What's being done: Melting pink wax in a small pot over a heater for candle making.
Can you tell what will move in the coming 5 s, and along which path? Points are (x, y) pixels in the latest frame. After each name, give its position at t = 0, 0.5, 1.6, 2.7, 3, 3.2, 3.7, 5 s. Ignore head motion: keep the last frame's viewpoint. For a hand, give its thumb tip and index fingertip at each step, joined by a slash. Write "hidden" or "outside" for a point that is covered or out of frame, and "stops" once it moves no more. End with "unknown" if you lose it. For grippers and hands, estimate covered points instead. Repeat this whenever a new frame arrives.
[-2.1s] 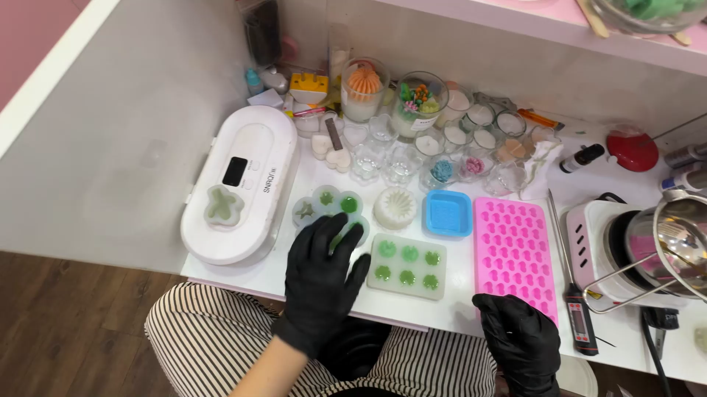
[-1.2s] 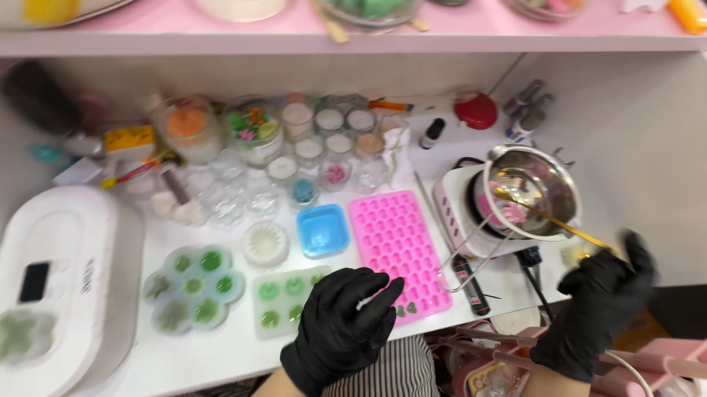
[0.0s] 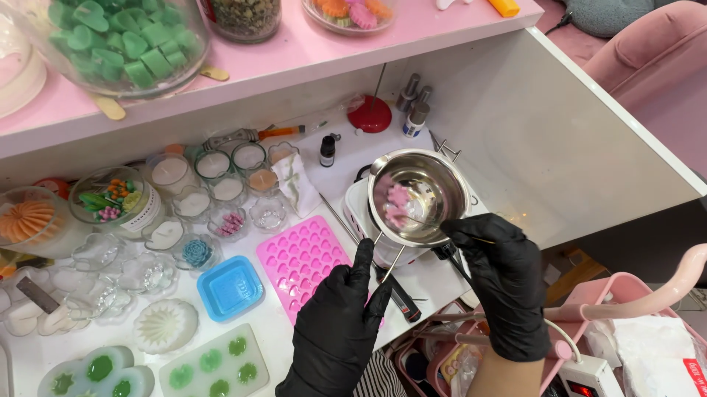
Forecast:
long gold spoon: (458, 224) (472, 223) (459, 226) (485, 200) (484, 206) (477, 207) (478, 200) (485, 196)
left hand: (381, 292)/(366, 238) (382, 292)/(366, 236) (382, 293)/(373, 240) (384, 289)/(374, 240) (395, 294)/(383, 240) (398, 296)/(385, 237) (387, 296)/(376, 245) (391, 294)/(380, 240)
right hand: (461, 237)/(464, 225) (472, 226)/(468, 214) (462, 229)/(455, 217) (501, 197)/(494, 191) (511, 195)/(505, 196) (506, 194)/(493, 197) (501, 189)/(497, 188) (515, 187)/(501, 186)

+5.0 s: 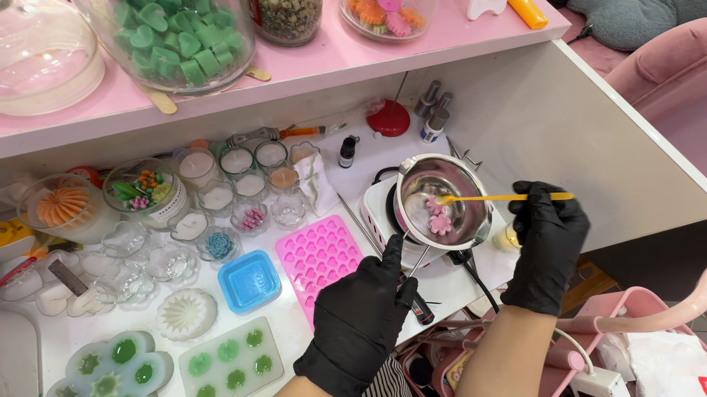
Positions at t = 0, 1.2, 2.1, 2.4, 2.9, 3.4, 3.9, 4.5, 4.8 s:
long gold spoon: (504, 197) (479, 213) stops
left hand: (409, 287)/(400, 235) (214, 363)/(209, 340) outside outside outside outside outside outside unknown
right hand: (534, 189)/(520, 188) (499, 212)/(494, 203) (392, 324)/(388, 298) (312, 382)/(285, 396) (300, 335)/(291, 337) (293, 340)/(289, 339) (293, 336)/(291, 333) outside outside

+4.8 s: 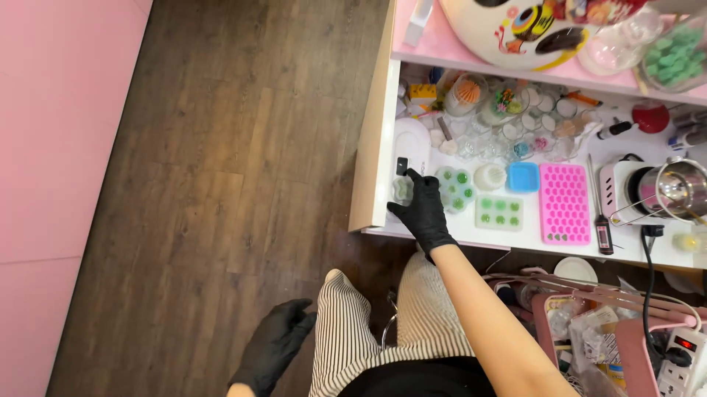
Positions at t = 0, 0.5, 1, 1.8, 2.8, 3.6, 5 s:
small single-cavity silicone mold: (402, 190) (414, 206) (449, 250) (441, 249) (450, 221) (451, 188) (446, 199)
left hand: (309, 319)/(305, 304) (364, 287)/(375, 276) (436, 232)/(459, 238) (438, 230)/(454, 231) (430, 210)/(447, 209) (438, 233)/(422, 218) (441, 218)/(423, 205)
right hand: (391, 207)/(410, 168) (407, 218)/(422, 191) (461, 263)/(474, 229) (510, 215)/(505, 200) (457, 226)/(451, 200) (448, 200)/(448, 165) (472, 181)/(451, 173)

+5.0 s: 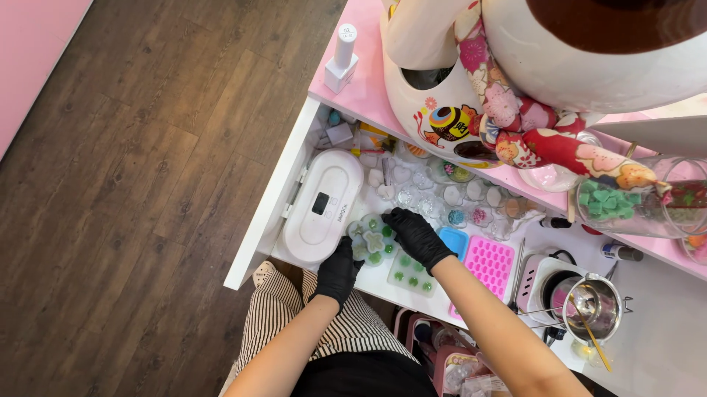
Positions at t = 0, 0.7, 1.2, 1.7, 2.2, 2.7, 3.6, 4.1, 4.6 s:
flower-shaped seven-cavity silicone mold: (372, 238) (383, 250) (385, 265) (272, 265) (81, 214) outside outside outside outside
small single-cavity silicone mold: (373, 240) (384, 251) (388, 265) (278, 262) (89, 212) outside outside outside outside
left hand: (361, 259)/(348, 239) (366, 276)/(353, 245) (352, 296)/(349, 249) (213, 300)/(219, 245) (1, 242)/(21, 204) outside outside outside outside
right hand: (401, 232)/(383, 217) (409, 253)/(397, 228) (422, 280)/(411, 240) (310, 287)/(303, 230) (118, 232)/(114, 175) (111, 19)/outside outside outside outside

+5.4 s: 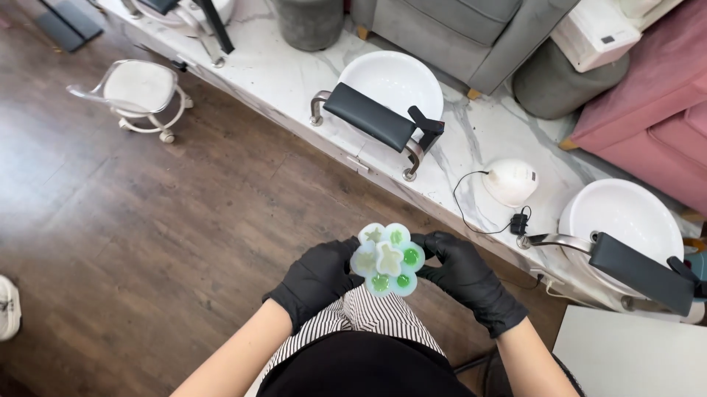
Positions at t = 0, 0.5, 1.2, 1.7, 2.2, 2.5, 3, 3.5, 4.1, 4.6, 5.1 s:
flower-shaped seven-cavity silicone mold: (387, 259) (379, 111) (362, 92) (356, 110) (356, 107) (357, 109) (356, 103) stops
small single-cavity silicone mold: (388, 259) (382, 119) (363, 99) (356, 116) (356, 112) (357, 114) (357, 110) (357, 111) (383, 117) (364, 112) (343, 101)
left hand: (364, 279)/(364, 245) (357, 129)/(361, 105) (344, 102)/(350, 92) (338, 117)/(343, 109) (337, 112)/(347, 105) (339, 114)/(347, 103) (341, 110)/(348, 101) (339, 107)/(346, 96) (339, 108)/(345, 96) (339, 95)/(342, 95) (332, 95)/(338, 93)
right hand: (413, 276)/(407, 240) (400, 132)/(400, 110) (377, 108)/(380, 92) (366, 125)/(371, 113) (366, 119)/(371, 108) (368, 125)/(372, 113) (373, 118)/(373, 103) (353, 115)/(358, 95) (378, 117)/(387, 101) (359, 109)/(371, 91) (337, 93)/(346, 83)

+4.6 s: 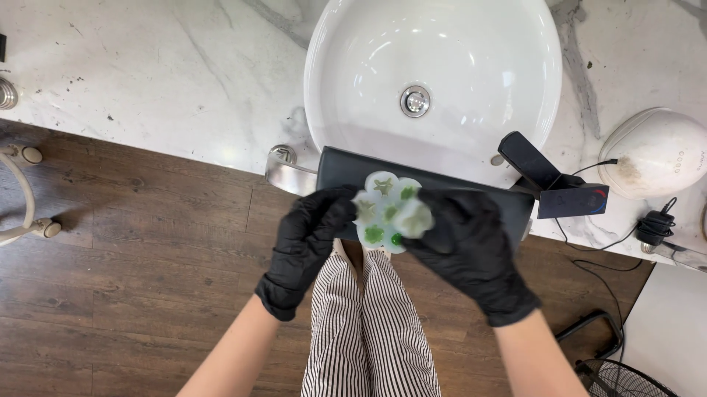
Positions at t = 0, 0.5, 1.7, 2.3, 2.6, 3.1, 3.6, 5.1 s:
small single-cavity silicone mold: (412, 218) (343, 173) (311, 159) hidden hidden hidden hidden hidden
left hand: (340, 208)/(345, 189) (315, 180)/(325, 165) (345, 328)/(354, 314) outside outside outside outside outside
right hand: (408, 241)/(429, 187) (332, 197)/(343, 151) outside unknown

